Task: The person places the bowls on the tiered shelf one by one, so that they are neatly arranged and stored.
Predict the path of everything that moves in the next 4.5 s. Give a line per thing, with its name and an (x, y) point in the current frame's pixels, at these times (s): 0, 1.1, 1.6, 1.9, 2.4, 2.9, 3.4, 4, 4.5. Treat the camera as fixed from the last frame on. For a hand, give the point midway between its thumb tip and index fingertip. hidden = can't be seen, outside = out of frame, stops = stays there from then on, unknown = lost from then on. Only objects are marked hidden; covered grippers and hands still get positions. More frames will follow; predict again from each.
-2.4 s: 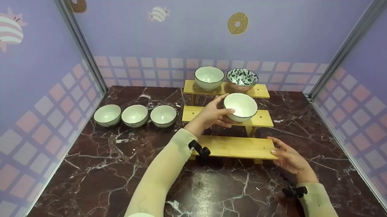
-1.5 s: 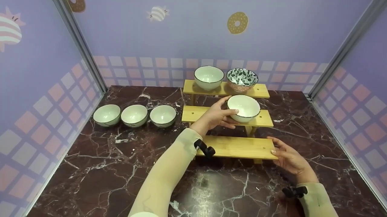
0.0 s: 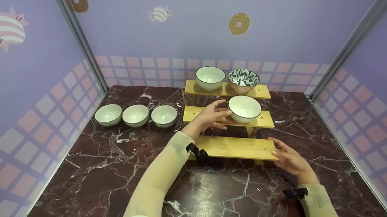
left hand: (226, 103) (198, 114) (179, 119) (167, 121) (148, 123) (125, 123) (106, 122) (101, 119) (101, 116)

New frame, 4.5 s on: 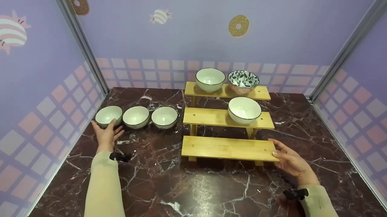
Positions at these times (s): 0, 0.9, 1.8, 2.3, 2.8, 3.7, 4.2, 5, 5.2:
pale green bowl with dark rim: (109, 117) (109, 117) (104, 114) (118, 108) (134, 105) (166, 103) (185, 105) (203, 107) (208, 107)
left hand: (101, 118) (102, 117) (96, 114) (108, 107) (123, 103) (154, 100) (173, 100) (191, 101) (196, 102)

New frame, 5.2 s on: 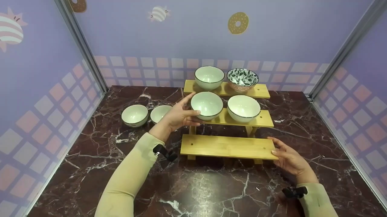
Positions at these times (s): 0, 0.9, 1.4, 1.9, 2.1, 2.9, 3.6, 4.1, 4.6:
left hand: (195, 100) (199, 101) (199, 101) (199, 100) (197, 100) (185, 103) (163, 107) (143, 106) (124, 108)

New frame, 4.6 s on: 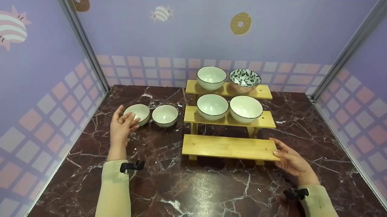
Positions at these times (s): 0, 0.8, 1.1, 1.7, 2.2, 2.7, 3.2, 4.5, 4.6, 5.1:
cream bowl with dark rim: (137, 115) (137, 115) (137, 115) (137, 115) (137, 116) (136, 116) (138, 111) (168, 103) (172, 104) (193, 112)
left hand: (126, 107) (123, 115) (125, 115) (127, 114) (127, 115) (127, 116) (127, 111) (152, 100) (156, 101) (177, 107)

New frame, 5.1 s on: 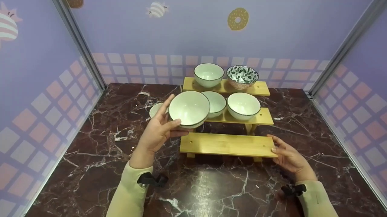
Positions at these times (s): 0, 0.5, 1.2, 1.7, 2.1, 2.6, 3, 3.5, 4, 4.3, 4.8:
cream bowl with dark rim: (189, 110) (213, 124) (235, 137) (244, 139) (245, 138) stops
left hand: (174, 105) (198, 117) (222, 128) (231, 129) (233, 129) (234, 129) (235, 129) (235, 129) (230, 130) (226, 131) (209, 136)

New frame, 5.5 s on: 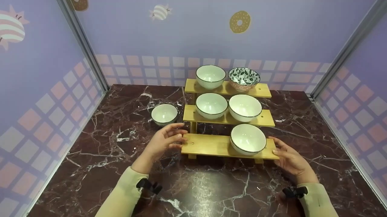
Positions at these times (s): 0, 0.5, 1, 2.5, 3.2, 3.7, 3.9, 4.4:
left hand: (181, 127) (161, 119) (153, 116) (156, 112) (155, 114) stops

